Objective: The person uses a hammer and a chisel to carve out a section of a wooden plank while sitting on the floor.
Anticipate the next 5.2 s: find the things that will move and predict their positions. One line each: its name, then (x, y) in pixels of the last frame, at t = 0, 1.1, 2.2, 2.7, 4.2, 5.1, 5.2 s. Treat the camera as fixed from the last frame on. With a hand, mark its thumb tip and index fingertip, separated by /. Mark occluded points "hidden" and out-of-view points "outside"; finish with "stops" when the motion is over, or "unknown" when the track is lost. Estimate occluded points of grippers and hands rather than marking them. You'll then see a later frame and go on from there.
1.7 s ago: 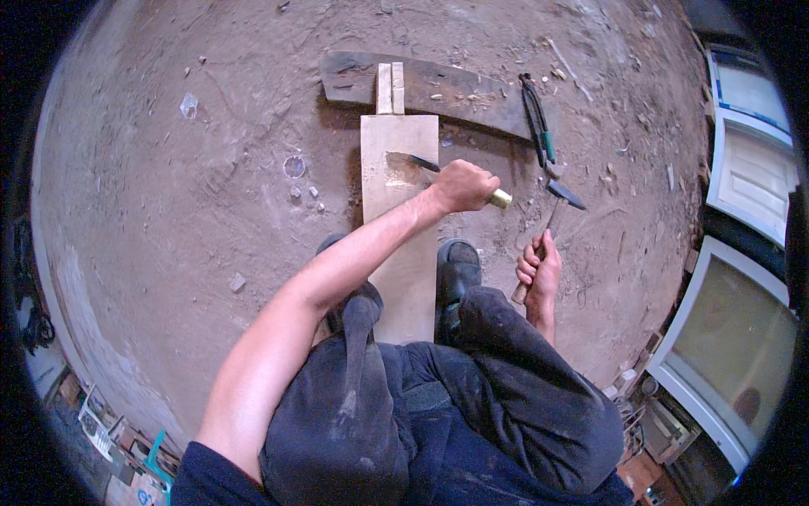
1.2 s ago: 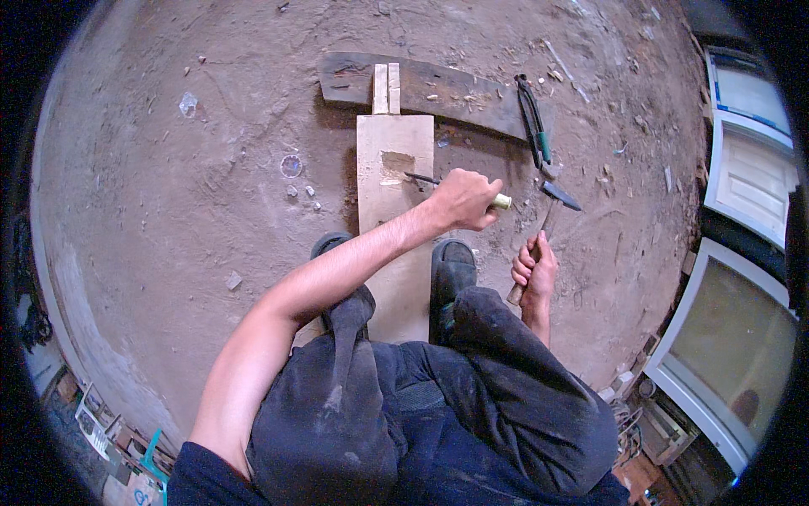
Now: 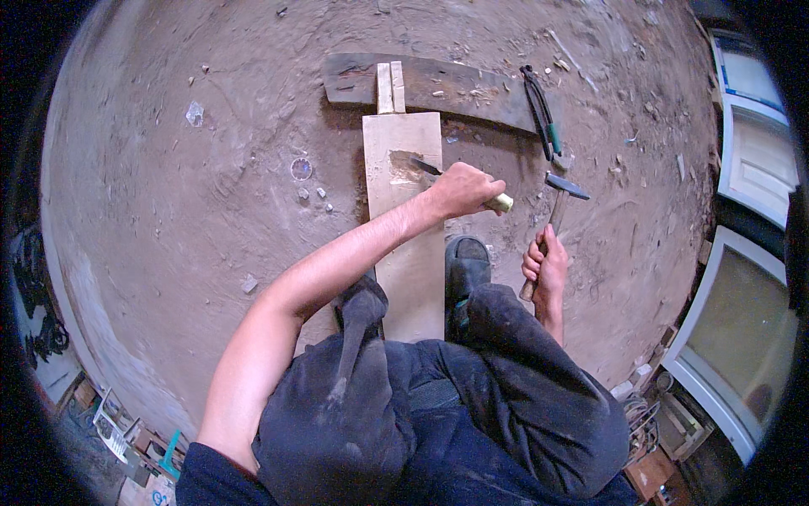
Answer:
hammer with wooden handle: (552, 226) (557, 226) (521, 227) (539, 235) (553, 227) (528, 230) (530, 232)
left hand: (490, 208)/(492, 193) (487, 199)/(480, 187) (483, 192)/(477, 181) (481, 190)/(478, 176) (492, 186)/(486, 177) (486, 191)/(480, 180) (485, 192)/(479, 182)
right hand: (552, 226)/(540, 239) (547, 232)/(545, 230) (514, 228)/(508, 253) (524, 232)/(518, 254) (535, 226)/(530, 246) (514, 232)/(517, 248) (514, 236)/(518, 250)

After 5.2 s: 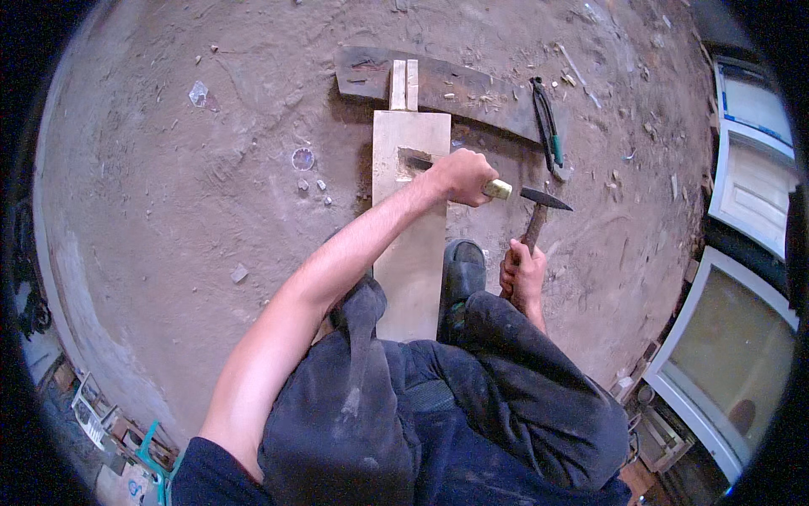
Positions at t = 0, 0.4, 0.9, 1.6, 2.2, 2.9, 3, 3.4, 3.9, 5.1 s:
chisel with yellow-green handle: (459, 177) (453, 187) (455, 183) (453, 184) (452, 161) (453, 148) (453, 145) (453, 146) (446, 137) (442, 129)
hammer with wooden handle: (530, 237) (544, 237) (540, 235) (530, 234) (528, 236) (525, 236) (527, 237) (526, 237) (496, 234) (473, 228)
left hand: (487, 195)/(482, 185) (472, 212)/(472, 200) (480, 213)/(492, 201) (479, 208)/(481, 194) (483, 184)/(482, 169) (493, 154)/(479, 146) (492, 150)/(477, 144) (491, 148)/(476, 141) (485, 136)/(466, 132) (477, 125)/(461, 123)
right hand: (514, 240)/(517, 254) (531, 237)/(531, 248) (528, 235)/(529, 250) (515, 237)/(518, 250) (515, 236)/(517, 253) (512, 238)/(513, 252) (514, 238)/(515, 251) (514, 238)/(516, 252) (485, 239)/(485, 245) (466, 236)/(467, 242)

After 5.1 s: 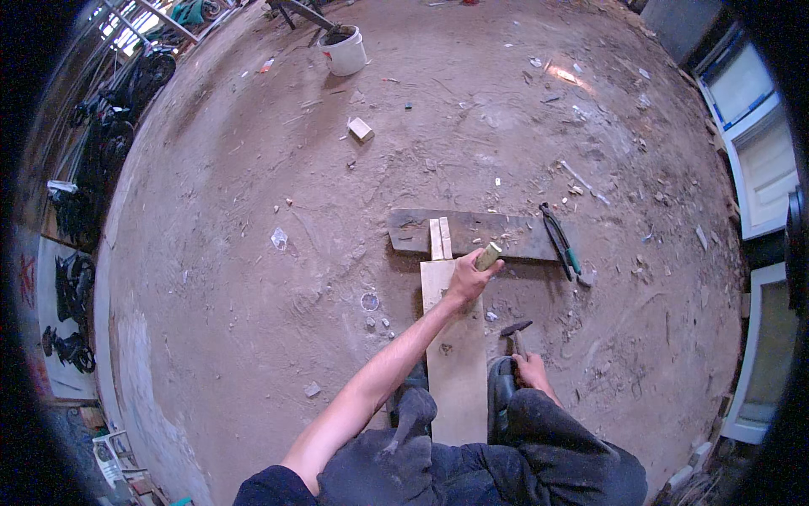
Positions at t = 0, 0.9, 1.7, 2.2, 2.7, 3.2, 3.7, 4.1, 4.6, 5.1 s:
right hand: (514, 357)/(516, 362) (516, 363)/(517, 367) (519, 356)/(525, 354) (517, 357)/(522, 352) (515, 357)/(524, 346) (516, 358)/(522, 353) stops

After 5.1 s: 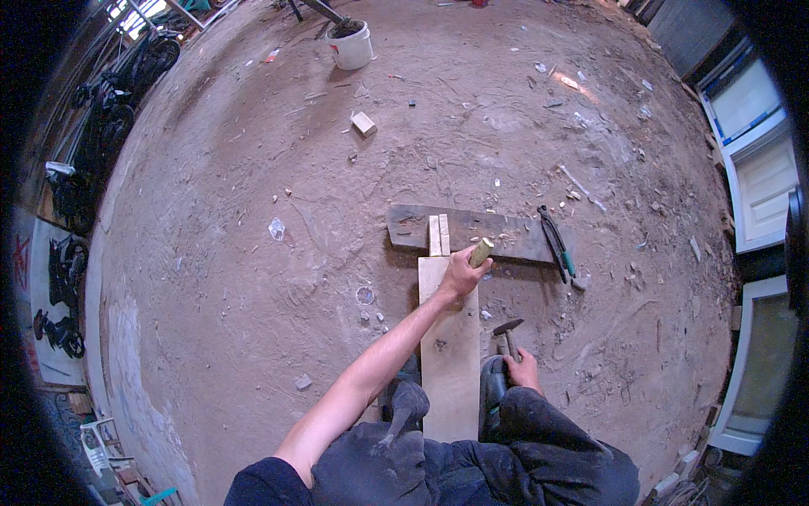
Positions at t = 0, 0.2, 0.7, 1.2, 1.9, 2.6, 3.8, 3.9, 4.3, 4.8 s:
chisel with yellow-green handle: (469, 268) (468, 268) (469, 268) (457, 263) (435, 285) (466, 297) (461, 291) (454, 287) (466, 284) (469, 281)
hammer with wooden handle: (513, 349) (513, 349) (514, 349) (511, 351) (524, 342) (508, 283) (512, 264) (504, 270) (524, 247) (536, 166)
left hand: (493, 261)/(484, 256) (491, 260)/(481, 259) (492, 261)/(483, 260) (474, 255)/(463, 257) (441, 297)/(442, 287) (470, 312)/(466, 305) (467, 310)/(462, 289) (462, 306)/(456, 286) (472, 299)/(471, 277) (479, 294)/(471, 271)
right hand: (506, 357)/(513, 352) (507, 356)/(513, 352) (506, 357)/(513, 351) (503, 356)/(513, 349) (525, 350)/(530, 346) (521, 290)/(521, 283) (518, 271)/(516, 263) (509, 279)/(508, 272) (525, 252)/(523, 244) (537, 163)/(537, 166)

